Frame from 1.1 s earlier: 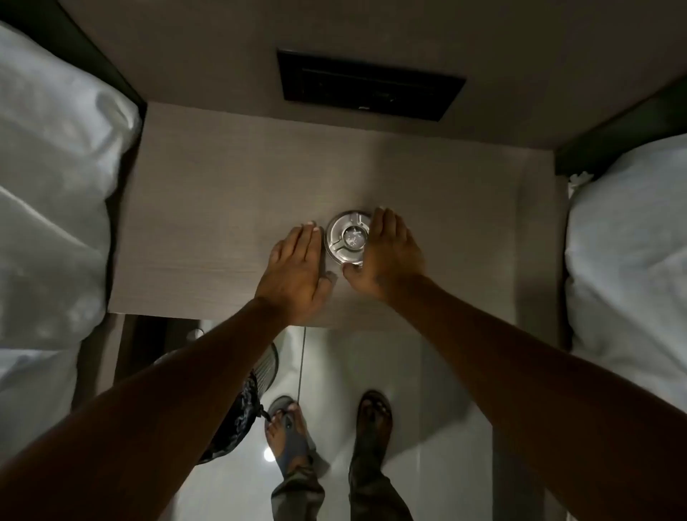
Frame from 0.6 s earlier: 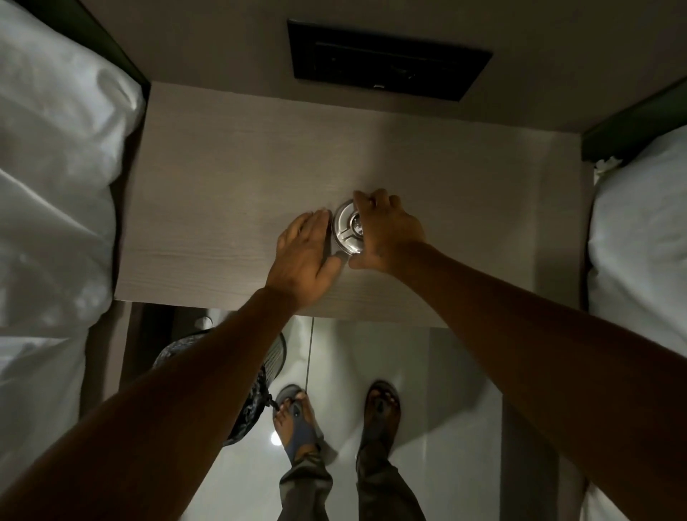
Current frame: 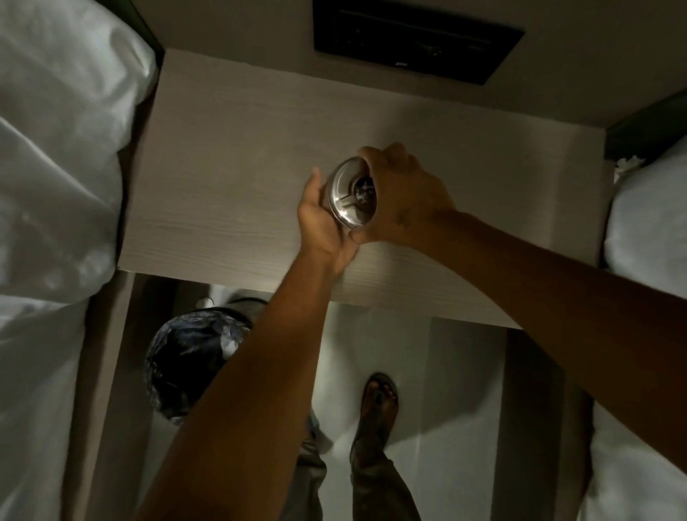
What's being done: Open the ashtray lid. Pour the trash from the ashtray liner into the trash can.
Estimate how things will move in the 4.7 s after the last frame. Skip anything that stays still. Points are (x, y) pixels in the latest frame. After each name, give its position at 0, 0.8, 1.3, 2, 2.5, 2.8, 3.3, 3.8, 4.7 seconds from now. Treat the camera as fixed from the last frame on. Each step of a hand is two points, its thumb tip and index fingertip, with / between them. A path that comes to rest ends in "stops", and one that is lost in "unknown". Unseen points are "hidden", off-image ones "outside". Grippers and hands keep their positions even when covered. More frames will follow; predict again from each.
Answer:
steel ashtray lid with center hole: (360, 192) (363, 216) (375, 188) (384, 216) stops
round steel ashtray bowl: (354, 198) (358, 221) (352, 228) (324, 245) (291, 252) (246, 277) (183, 362) (210, 363) (214, 365)
small white paper scrap: hidden hidden (353, 228) (325, 247) (294, 254) (247, 277) (200, 376) hidden hidden
left hand: (329, 171)/(374, 175) (348, 192)/(386, 198) (338, 201)/(381, 212) (303, 221)/(354, 231) (267, 230)/(324, 234) (209, 258)/(273, 253) (196, 360)/(180, 338) (240, 371)/(197, 342) (241, 374)/(205, 342)
right hand: (355, 242)/(363, 161) (376, 265)/(352, 182) (377, 236)/(369, 148) (376, 249)/(391, 186) (412, 220)/(420, 194) (415, 222)/(417, 195) (419, 223)/(423, 194) stops

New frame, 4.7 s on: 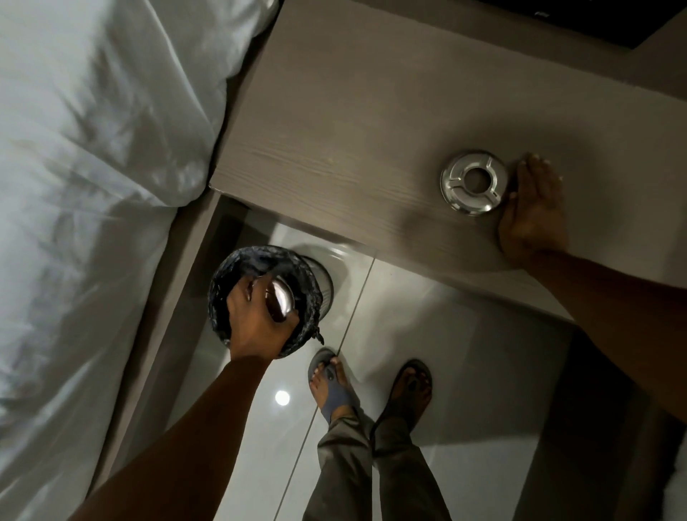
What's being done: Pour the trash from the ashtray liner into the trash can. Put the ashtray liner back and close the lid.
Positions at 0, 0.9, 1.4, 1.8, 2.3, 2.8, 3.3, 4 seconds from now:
steel ashtray lid with center hole: (474, 183) (472, 179) (478, 168) (479, 140) (470, 161) (462, 166) (448, 168) (462, 156)
round steel ashtray bowl: (274, 299) (364, 180) (425, 163) (452, 166) (467, 166) (462, 171) (451, 172) (467, 157)
left hand: (296, 314)/(270, 275) (339, 154)/(407, 153) (407, 132)/(464, 147) (449, 128)/(494, 140) (474, 122)/(516, 129) (462, 131)/(505, 138) (447, 142)/(489, 144) (409, 151)/(417, 150)
right hand: (519, 192)/(530, 162) (465, 206)/(484, 151) (464, 194)/(478, 142) (495, 191)/(471, 93) (484, 191)/(461, 129) (474, 200)/(463, 130) (451, 206)/(456, 132) (447, 188)/(471, 124)

